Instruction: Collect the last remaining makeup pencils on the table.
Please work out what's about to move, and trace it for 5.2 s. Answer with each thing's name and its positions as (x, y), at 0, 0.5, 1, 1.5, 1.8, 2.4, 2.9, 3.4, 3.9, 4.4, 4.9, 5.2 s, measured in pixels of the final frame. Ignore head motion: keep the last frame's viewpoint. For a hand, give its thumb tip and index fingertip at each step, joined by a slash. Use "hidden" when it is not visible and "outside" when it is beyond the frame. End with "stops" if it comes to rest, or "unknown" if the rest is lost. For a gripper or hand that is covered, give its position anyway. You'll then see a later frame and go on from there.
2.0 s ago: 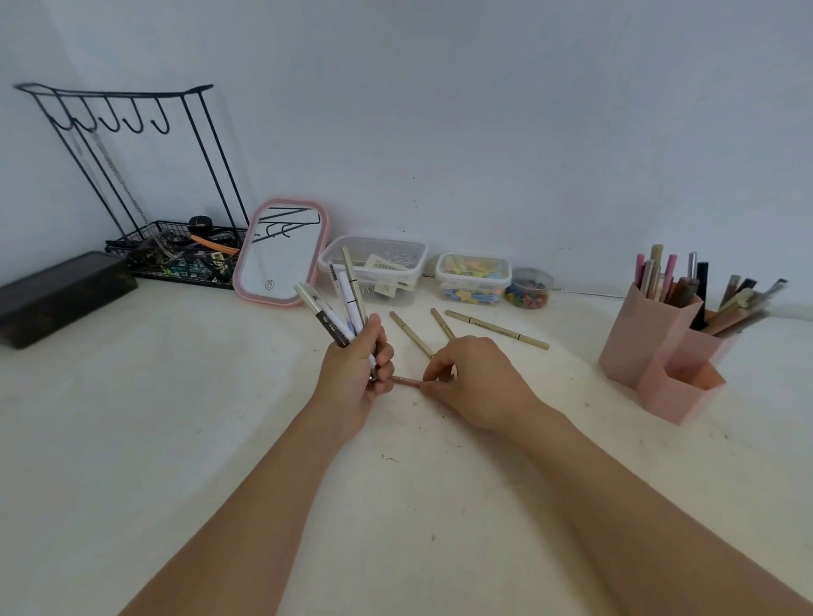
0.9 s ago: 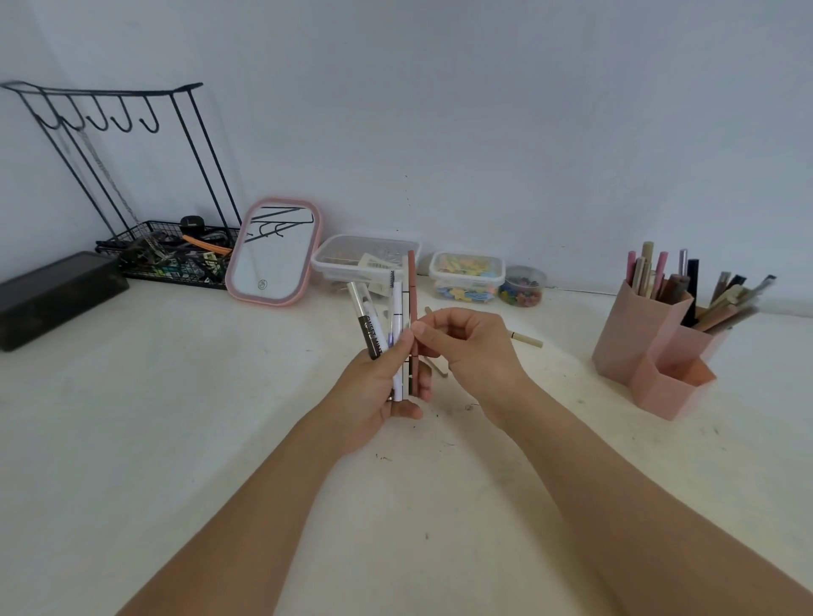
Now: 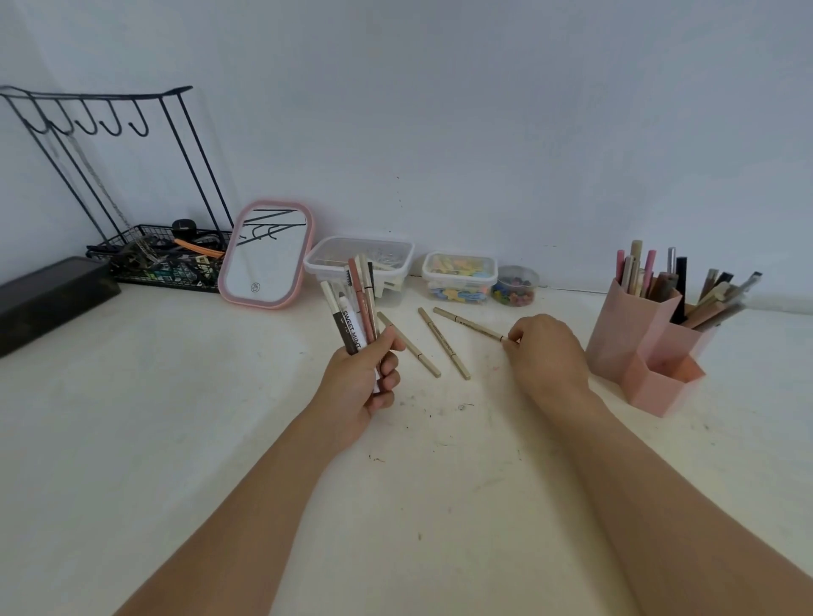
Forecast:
bunch of makeup pencils: (358, 324) (353, 318) (347, 322) (346, 321) (347, 320) (353, 323) (348, 318) (350, 320) (360, 326) (402, 336) (421, 345) (503, 357)
gold makeup pencil: (483, 330) (397, 286) hidden hidden hidden hidden hidden hidden hidden hidden hidden hidden
gold makeup pencil: (443, 343) (443, 343) (443, 343) (440, 341) (412, 295) hidden hidden hidden hidden hidden hidden hidden
gold makeup pencil: (410, 344) (410, 344) (410, 344) (410, 344) (410, 344) (410, 344) (410, 344) (416, 341) (437, 363) (421, 332) hidden hidden
left hand: (394, 331)/(398, 352) (392, 315)/(392, 340) (383, 318)/(384, 340) (385, 316)/(383, 339) (370, 305)/(384, 337) (385, 321)/(385, 350) (382, 324)/(384, 340) (383, 319)/(380, 343) (395, 324)/(384, 357) (456, 350)/(437, 374) (449, 358)/(453, 383) (496, 407)/(520, 399)
right hand: (523, 340)/(516, 349) (407, 332)/(408, 338) (412, 340)/(419, 349) (465, 359)/(470, 366) (424, 323)/(424, 335) (389, 347)/(395, 363) (444, 353)/(452, 353) (429, 351)/(440, 356) (479, 377)/(485, 389) (435, 372)/(431, 380) (435, 374)/(460, 331) (466, 338)/(458, 362)

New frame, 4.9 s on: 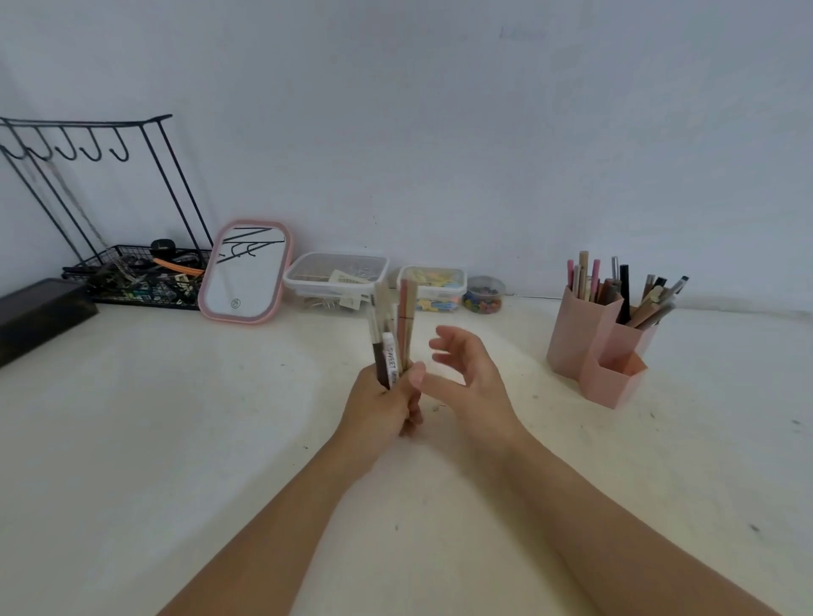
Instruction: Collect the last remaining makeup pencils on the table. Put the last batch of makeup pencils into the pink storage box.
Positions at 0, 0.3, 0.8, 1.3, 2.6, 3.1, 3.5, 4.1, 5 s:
bunch of makeup pencils: (395, 351) (469, 359) (557, 370) (594, 358) (551, 354) (553, 347) (534, 351) (534, 359) (546, 358)
pink pencil storage box: (597, 348) (597, 348) (597, 348) (597, 348) (492, 373) (493, 373) (490, 375) (489, 376) (496, 378)
left hand: (422, 362)/(425, 385) (465, 405)/(486, 397) (489, 405)/(507, 377) (503, 384)/(501, 368) (495, 361)/(473, 333) (501, 367)/(474, 331) (492, 374)/(475, 334) (502, 368)/(479, 335) (515, 372)/(478, 328)
right hand: (407, 377)/(431, 336) (435, 343)/(428, 365) (519, 347)/(526, 384) (581, 366)/(602, 385) (520, 330)/(508, 361) (521, 322)/(517, 343) (497, 339)/(493, 346) (499, 336)/(515, 353) (512, 331)/(570, 291)

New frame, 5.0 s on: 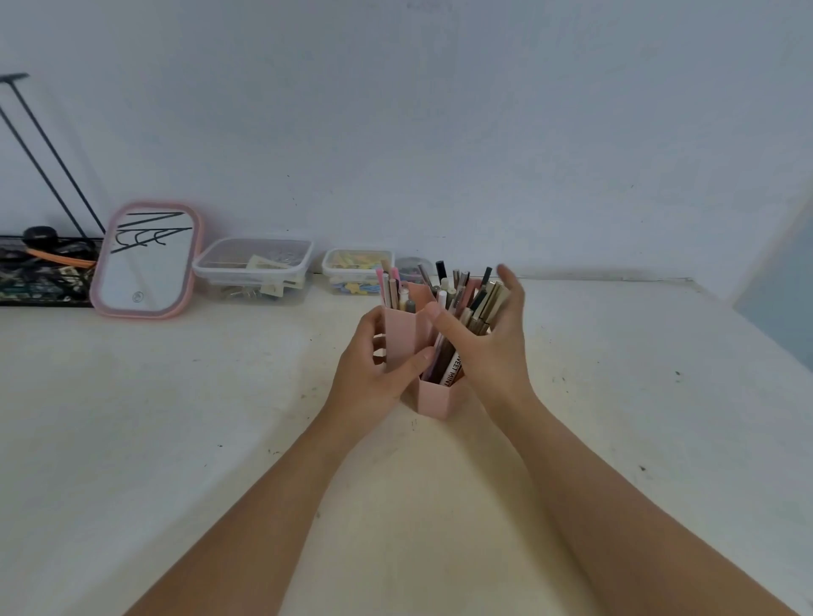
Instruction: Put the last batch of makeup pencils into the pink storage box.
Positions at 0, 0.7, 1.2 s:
bunch of makeup pencils: (462, 333) (461, 336) (532, 293)
pink pencil storage box: (423, 357) (424, 354) (497, 306)
left hand: (433, 348)/(399, 308) (415, 348)/(391, 319) (435, 325)/(421, 298)
right hand: (427, 307)/(483, 266) (417, 402)/(441, 317) (478, 345)/(517, 286)

